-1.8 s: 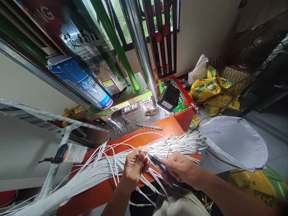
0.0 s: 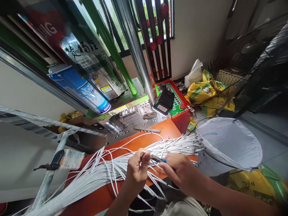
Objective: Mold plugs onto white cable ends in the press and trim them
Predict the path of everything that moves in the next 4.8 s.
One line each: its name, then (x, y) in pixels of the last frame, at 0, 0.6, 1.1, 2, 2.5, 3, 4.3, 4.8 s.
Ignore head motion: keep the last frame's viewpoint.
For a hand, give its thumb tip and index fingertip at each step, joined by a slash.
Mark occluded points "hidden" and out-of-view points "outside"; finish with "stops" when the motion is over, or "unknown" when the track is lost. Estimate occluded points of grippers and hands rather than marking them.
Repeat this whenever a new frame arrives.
blue-handled cutting pliers: (160, 160) (162, 159) (161, 155) (164, 167) (159, 153) (162, 166) (222, 142) (168, 148)
single white cable with plug: (145, 155) (144, 153) (145, 151) (150, 156) (146, 148) (151, 155) (159, 152) (162, 159)
left hand: (148, 156)/(148, 165) (142, 153)/(148, 159) (144, 151)/(149, 157) (147, 152)/(146, 168) (146, 148)/(148, 161) (147, 151)/(146, 169) (157, 154)/(158, 166) (161, 162)/(165, 176)
right hand: (161, 163)/(171, 176) (163, 164)/(168, 172) (162, 159)/(168, 167) (164, 161)/(178, 178) (162, 156)/(168, 166) (165, 159)/(176, 179) (216, 144)/(221, 152) (163, 157)/(162, 160)

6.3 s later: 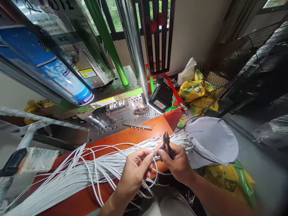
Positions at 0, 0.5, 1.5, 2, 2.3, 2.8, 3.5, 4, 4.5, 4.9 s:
blue-handled cutting pliers: (167, 145) (166, 142) (161, 153) (162, 149) (162, 150) (163, 150) (164, 150) (163, 150) (162, 151) (161, 150)
left hand: (154, 154)/(155, 159) (151, 153)/(151, 160) (150, 156)/(149, 156) (152, 155)/(153, 159) (149, 156)/(153, 159) (150, 157)/(153, 154) (153, 153)/(154, 151) (155, 152)/(155, 151) (150, 153)/(153, 154) (150, 153)/(152, 161)
right hand: (159, 151)/(158, 156) (160, 146)/(160, 155) (161, 155)/(170, 162) (162, 153)/(170, 159) (162, 154)/(171, 160) (164, 153)/(172, 159) (165, 153)/(173, 161) (164, 153)/(171, 159) (163, 154)/(172, 159) (160, 153)/(169, 160)

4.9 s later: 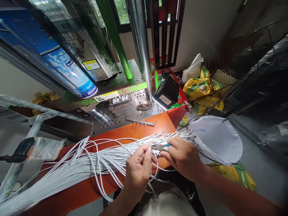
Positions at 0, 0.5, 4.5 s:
blue-handled cutting pliers: (163, 147) (157, 117) (161, 119)
single white cable with plug: (152, 149) (143, 142) (158, 161)
left hand: (152, 149)/(154, 157) (144, 146)/(146, 148) (154, 184)/(156, 170)
right hand: (163, 150)/(171, 157) (158, 119)/(163, 123) (150, 169)/(161, 175)

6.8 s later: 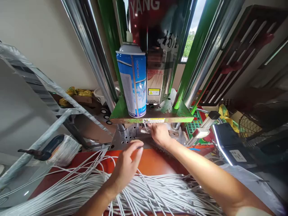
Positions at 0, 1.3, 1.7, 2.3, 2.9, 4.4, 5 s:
white plastic molding sprue: (147, 128) (149, 161) (149, 161) (149, 161) (149, 161) hidden hidden
right hand: (149, 126)/(148, 126) (208, 213)/(193, 194) (206, 213)/(194, 192) outside/(205, 211) outside outside/(243, 205) (145, 178)/(148, 180)

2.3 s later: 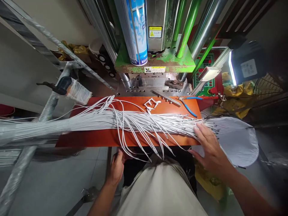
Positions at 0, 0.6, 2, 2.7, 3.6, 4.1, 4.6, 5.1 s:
small bunch of white cables: hidden hidden hidden (140, 131) (181, 118) (142, 127) (153, 119) (159, 99)
left hand: (120, 149)/(128, 154) (116, 164)/(105, 152) (130, 136)/(136, 137) (134, 128)/(141, 131) (189, 122)/(183, 134) (125, 134)/(137, 131) (159, 118)/(161, 129) (167, 100)/(163, 107)
right hand: (192, 147)/(193, 130) (195, 142)/(191, 137) (237, 137)/(225, 130) (147, 113)/(150, 115) (180, 129)/(180, 137) (171, 129)/(176, 134) (165, 116)/(168, 119) (172, 95)/(168, 99)

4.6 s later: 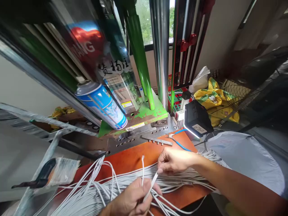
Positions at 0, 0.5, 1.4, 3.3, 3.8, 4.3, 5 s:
metal plug-holder bar: (157, 140) (157, 140) (151, 144) (153, 143) (153, 141) (152, 143) (154, 146)
small bunch of white cables: (148, 181) (149, 150) (150, 152) (148, 159) (150, 158) (151, 159) (145, 165)
left hand: (153, 179)/(160, 191) (156, 150)/(155, 157) (157, 150)/(156, 158) (151, 144)/(149, 151) (151, 141)/(150, 150) (153, 144)/(150, 152) (132, 140)/(134, 146)
right hand: (158, 173)/(164, 174) (160, 141)/(158, 145) (160, 153)/(162, 157) (161, 151)/(164, 155) (163, 146)/(164, 151) (162, 148)/(164, 153) (146, 117)/(147, 117)

